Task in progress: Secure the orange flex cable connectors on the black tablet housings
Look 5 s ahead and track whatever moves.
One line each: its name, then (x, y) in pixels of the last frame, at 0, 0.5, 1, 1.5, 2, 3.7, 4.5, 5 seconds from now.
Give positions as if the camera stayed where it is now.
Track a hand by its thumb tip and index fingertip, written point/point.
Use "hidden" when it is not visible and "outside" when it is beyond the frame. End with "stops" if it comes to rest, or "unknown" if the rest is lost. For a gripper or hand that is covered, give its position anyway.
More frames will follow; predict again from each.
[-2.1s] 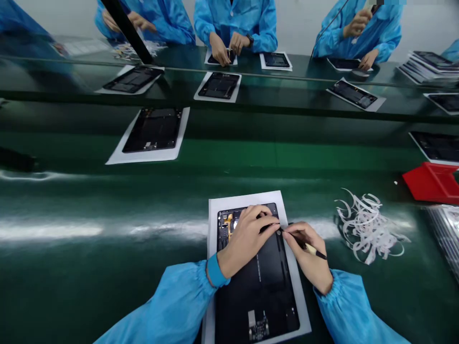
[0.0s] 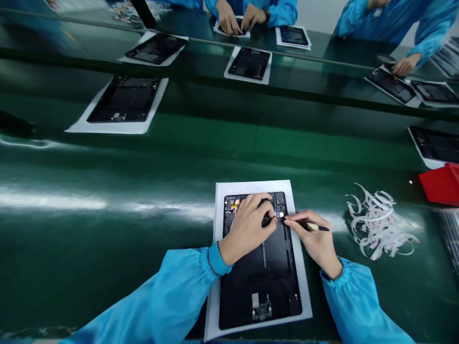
black tweezers with cream band: (310, 225) (314, 224) (327, 224) (338, 235) outside (433, 248) (285, 257) (285, 257)
thin black flex cable: (265, 256) (265, 256) (265, 256) (265, 258) (258, 321) outside (266, 250) (265, 250)
white backing strip: hidden hidden hidden hidden (263, 311) (397, 229) hidden hidden
left hand: (272, 217)/(272, 218) (272, 216)/(271, 217) (268, 213)/(272, 207) (260, 231)/(261, 232) outside/(251, 326) outside (265, 217)/(263, 217) (265, 216)/(263, 216)
right hand: (287, 220)/(289, 221) (291, 221)/(294, 221) (304, 215)/(307, 213) (329, 223)/(309, 226) outside/(249, 318) (402, 231)/(404, 233) (293, 254)/(276, 239) (290, 253)/(276, 239)

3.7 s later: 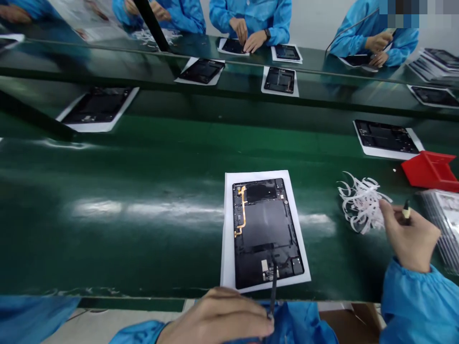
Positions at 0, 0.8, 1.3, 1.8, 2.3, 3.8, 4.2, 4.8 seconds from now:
black tablet housing on white sheet: (265, 230) (265, 230) (265, 230) (265, 230) (265, 230) (254, 188) (207, 116) (207, 116)
black tweezers with cream band: (406, 214) (285, 232) (285, 232) (281, 261) (272, 222) (302, 193) (297, 193) (291, 192)
thin black flex cable: (273, 291) (269, 226) (268, 225) (269, 224) (270, 231) hidden hidden hidden
left hand: (264, 343)/(283, 318) (267, 199)/(266, 199) (267, 198)/(265, 199) (268, 199)/(265, 197) (263, 276)/(270, 246) (241, 179)/(228, 172) (221, 109)/(213, 105) (307, 129)/(297, 128)
right hand: (381, 204)/(385, 207) (292, 230)/(276, 218) (290, 229)/(277, 218) (281, 245)/(270, 233) (281, 219)/(267, 205) (305, 196)/(299, 190) (301, 197)/(296, 193) (295, 199)/(293, 194)

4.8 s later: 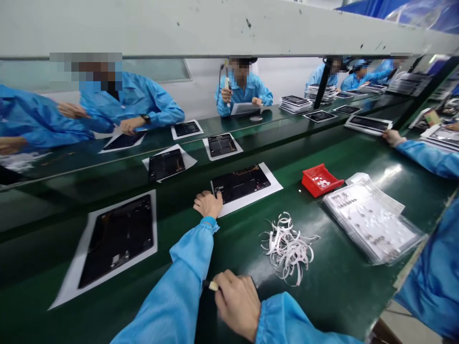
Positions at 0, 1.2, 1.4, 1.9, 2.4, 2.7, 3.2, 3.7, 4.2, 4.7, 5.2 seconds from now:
black tablet housing on white sheet: (240, 183) (233, 187) (226, 197) outside outside stops
black tweezers with cream band: (213, 286) (215, 285) (216, 285) (228, 282) (228, 287) (234, 291) (233, 290) (234, 289) (235, 287) (233, 286) (231, 287)
thin black flex cable: hidden hidden hidden (177, 323) outside stops
left hand: (219, 191)/(211, 193) (208, 191)/(211, 192) (202, 207)/(203, 205) outside outside (201, 311)/(203, 293) (207, 306)/(208, 295) (205, 303)/(207, 293) (201, 308)/(205, 307) stops
right hand: (222, 291)/(215, 288) (224, 290)/(213, 290) (223, 289)/(212, 290) (217, 291)/(214, 292) (222, 289)/(223, 293) (220, 299)/(221, 298) (219, 298)/(220, 300) (220, 298)/(221, 300) (220, 295)/(223, 298) (218, 294)/(218, 297) (216, 296)/(216, 298)

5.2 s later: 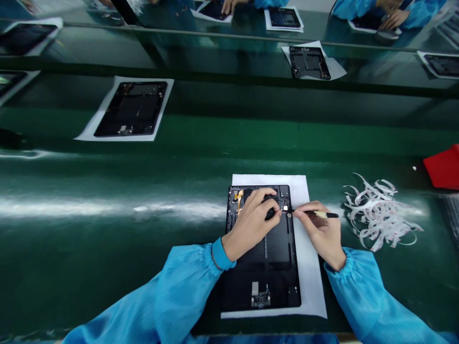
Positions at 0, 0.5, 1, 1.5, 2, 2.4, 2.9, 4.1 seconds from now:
black tweezers with cream band: (316, 214) (313, 215) (318, 213) (312, 219) (316, 214) (319, 214) (325, 212) outside
thin black flex cable: (266, 247) (266, 247) (266, 247) (266, 247) (266, 247) (266, 247) (266, 247) outside
right hand: (297, 212)/(297, 213) (295, 214)/(295, 215) (297, 213)/(298, 214) (296, 215)/(293, 218) (298, 213)/(299, 215) (299, 214)/(302, 214) (304, 210)/(306, 210) outside/(252, 330)

